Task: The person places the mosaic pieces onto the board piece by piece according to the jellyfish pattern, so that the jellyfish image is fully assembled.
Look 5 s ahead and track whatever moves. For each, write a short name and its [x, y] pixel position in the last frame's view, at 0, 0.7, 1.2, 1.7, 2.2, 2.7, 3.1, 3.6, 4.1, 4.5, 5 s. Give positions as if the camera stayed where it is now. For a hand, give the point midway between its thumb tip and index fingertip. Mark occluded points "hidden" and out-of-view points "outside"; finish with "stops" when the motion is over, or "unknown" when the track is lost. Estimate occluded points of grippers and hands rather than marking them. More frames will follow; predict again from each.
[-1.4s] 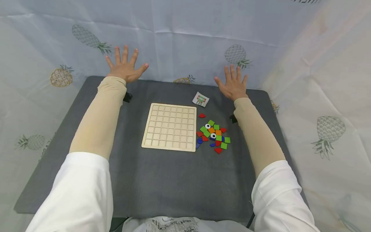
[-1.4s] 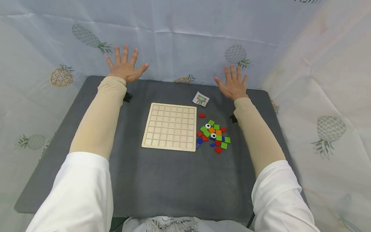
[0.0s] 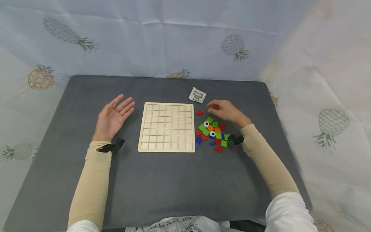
red quarter-circle mosaic tile: [199, 113] [199, 113] [199, 114] [201, 111] [192, 108] [184, 110] [183, 113] stops

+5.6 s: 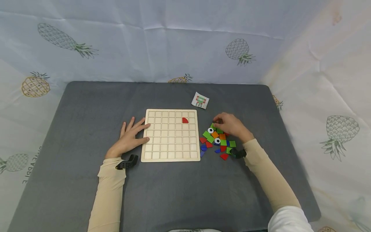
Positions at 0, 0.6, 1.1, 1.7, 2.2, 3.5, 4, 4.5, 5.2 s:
green square mosaic tile: [213, 126] [214, 127] [213, 125] [212, 126] [212, 123] [200, 105] [195, 98] [185, 101] [178, 116]
right hand: [214, 124] [213, 126] [216, 121] [212, 127] [211, 120] [202, 103] [197, 96] [187, 99] [178, 114]

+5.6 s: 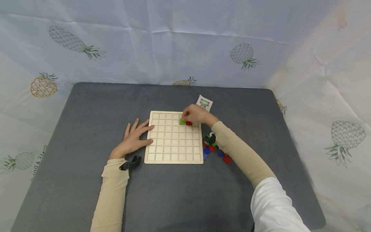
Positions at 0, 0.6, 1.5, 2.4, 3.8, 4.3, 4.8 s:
green square mosaic tile: [222, 135] [222, 135] [222, 135] [222, 135] [222, 135] [222, 135] [222, 123]
right hand: [181, 120] [182, 121] [199, 110] [206, 111] [222, 134] [223, 136] [223, 122]

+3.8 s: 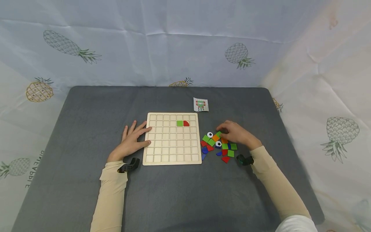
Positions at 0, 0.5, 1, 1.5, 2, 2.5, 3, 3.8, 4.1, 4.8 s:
green square mosaic tile: [219, 135] [220, 134] [219, 122] [205, 110] [190, 106] [175, 115] [173, 120] [172, 123] stops
right hand: [219, 134] [221, 135] [220, 122] [208, 110] [193, 105] [176, 113] [173, 118] [172, 122] [172, 122] [174, 114]

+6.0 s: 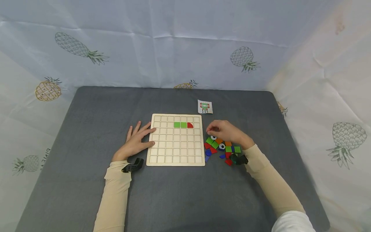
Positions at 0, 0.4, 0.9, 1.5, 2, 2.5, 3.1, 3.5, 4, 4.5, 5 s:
green square mosaic tile: [209, 141] [209, 141] [209, 141] [210, 137] [208, 124] [197, 113] [184, 107] [177, 107] [172, 112] [171, 117] [170, 122]
right hand: [208, 134] [209, 139] [209, 142] [211, 138] [211, 126] [200, 114] [186, 108] [178, 107] [173, 112] [171, 117] [168, 121]

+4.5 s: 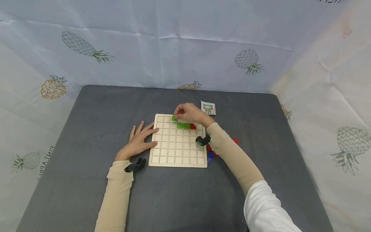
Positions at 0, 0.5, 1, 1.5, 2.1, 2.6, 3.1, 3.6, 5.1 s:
green square mosaic tile: [174, 118] [173, 122] [173, 126] stops
right hand: [174, 118] [172, 121] [171, 124] [172, 124] [176, 121] [191, 119] [203, 124] [209, 136] [208, 149]

